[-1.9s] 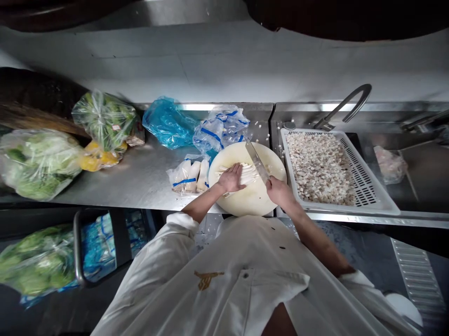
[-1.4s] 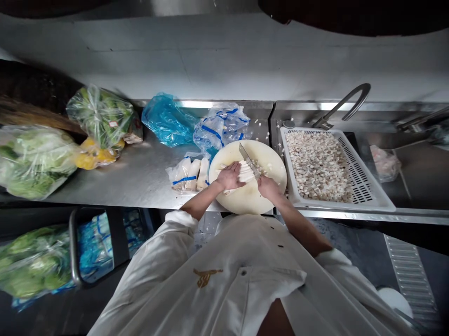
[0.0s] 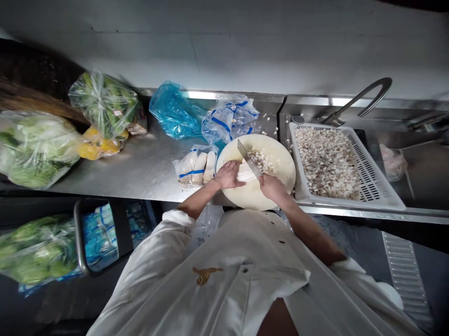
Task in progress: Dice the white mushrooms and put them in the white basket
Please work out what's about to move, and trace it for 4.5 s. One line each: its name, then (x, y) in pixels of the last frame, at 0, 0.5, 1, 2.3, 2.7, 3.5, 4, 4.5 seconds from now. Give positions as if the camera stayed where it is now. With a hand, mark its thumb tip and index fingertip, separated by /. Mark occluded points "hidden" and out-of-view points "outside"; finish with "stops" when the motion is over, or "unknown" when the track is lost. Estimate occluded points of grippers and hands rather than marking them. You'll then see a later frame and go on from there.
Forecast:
steel cleaver: (250, 161) (246, 163) (257, 162) (244, 165) (243, 165) (239, 171) (258, 161) (247, 177)
cut white mushroom pieces: (248, 170) (254, 168) (265, 164) (257, 166) stops
left hand: (245, 184)/(241, 164) (245, 185)/(238, 166) (252, 184)/(241, 162) (245, 186)/(243, 173) (244, 186)/(241, 175) (238, 179)/(238, 174) (251, 203)/(254, 199) (238, 185)/(236, 180)
right hand: (259, 177)/(261, 179) (257, 179)/(258, 182) (269, 178)/(269, 181) (257, 180)/(258, 182) (256, 181)/(257, 183) (251, 185)/(251, 188) (266, 180)/(265, 184) (261, 197)/(262, 201)

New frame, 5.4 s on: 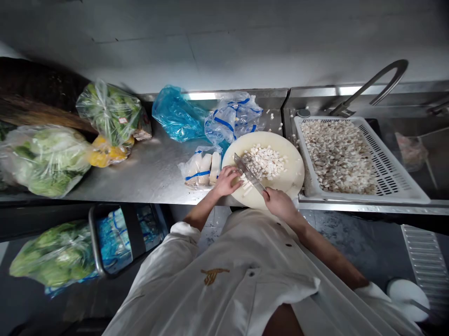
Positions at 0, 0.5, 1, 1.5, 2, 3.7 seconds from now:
left hand: (243, 183)/(242, 176) (244, 182)/(244, 177) (245, 193)/(242, 181) (248, 194)/(246, 188) (243, 185)/(243, 181) (281, 184)/(283, 169)

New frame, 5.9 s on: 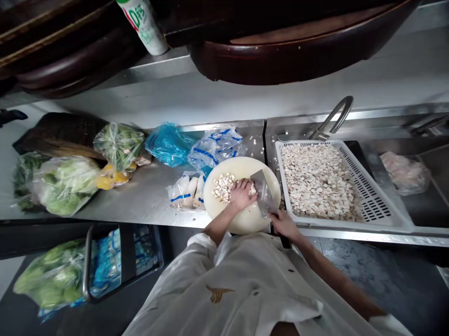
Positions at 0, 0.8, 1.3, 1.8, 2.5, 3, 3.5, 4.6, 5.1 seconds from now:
steel cleaver: hidden (322, 189) (362, 190) (299, 188) (250, 187) (254, 194) (249, 190) (391, 186) (277, 207)
cut white mushroom pieces: (232, 188) (226, 188) (226, 188) (226, 188) (231, 186) (244, 192) (245, 184) (319, 181) hidden
left hand: (256, 191)/(254, 181) (320, 174)/(319, 169) (356, 192)/(359, 186) (255, 210)/(248, 195) (238, 185)/(234, 170) (249, 197)/(244, 183) (252, 181)/(248, 176) (302, 182)/(304, 181) (239, 224)/(237, 207)

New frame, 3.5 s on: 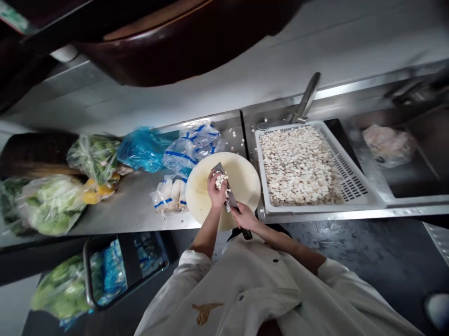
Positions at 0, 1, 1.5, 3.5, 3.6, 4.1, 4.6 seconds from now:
steel cleaver: (225, 189) (356, 169) (253, 202) (235, 187) (235, 185) (236, 185) (226, 195)
cut white mushroom pieces: (221, 182) (294, 170) hidden hidden hidden hidden hidden
large white king oyster mushroom: (175, 193) (175, 193) (175, 193) (175, 188) (177, 190) (218, 201) (220, 199)
left hand: (226, 179)/(223, 174) (278, 173)/(280, 171) (220, 222)/(217, 205) (179, 190)/(172, 185) (181, 193)/(174, 188) (217, 206)/(222, 194) (221, 206)/(217, 195)
right hand: (233, 208)/(236, 211) (339, 198)/(346, 206) (263, 224)/(271, 230) (244, 205)/(246, 207) (244, 205)/(246, 207) (243, 203)/(247, 207) (244, 212)/(249, 215)

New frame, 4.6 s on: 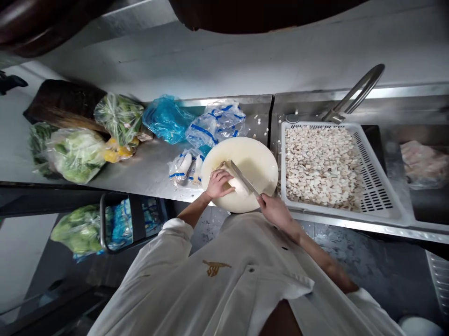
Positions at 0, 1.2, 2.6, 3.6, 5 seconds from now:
steel cleaver: (243, 179) (235, 176) (230, 175) (231, 178) (231, 179)
left hand: (234, 189)/(233, 178) (234, 188)/(233, 178) (229, 184)/(229, 176) (227, 183)/(228, 177) (226, 180)/(229, 175)
right hand: (259, 198)/(262, 203) (246, 191)/(250, 194) (240, 191)/(245, 192) (244, 196)/(248, 199) (243, 195)/(248, 198)

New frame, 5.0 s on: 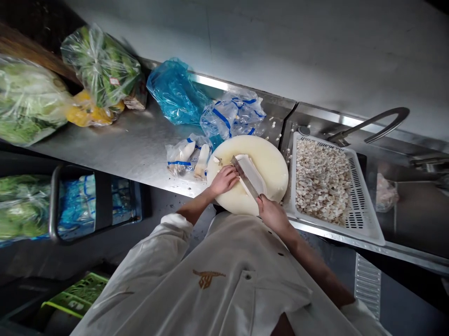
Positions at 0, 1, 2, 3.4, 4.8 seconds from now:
steel cleaver: (246, 180) (278, 176) (271, 184) (259, 169) (258, 171)
left hand: (239, 180)/(241, 175) (238, 177)/(257, 167) (254, 179)/(257, 171) (251, 177)/(256, 172) (247, 174)/(249, 169)
right hand: (259, 200)/(261, 203) (278, 199)/(278, 197) (278, 199)/(275, 200) (269, 189)/(268, 192) (266, 187)/(264, 191)

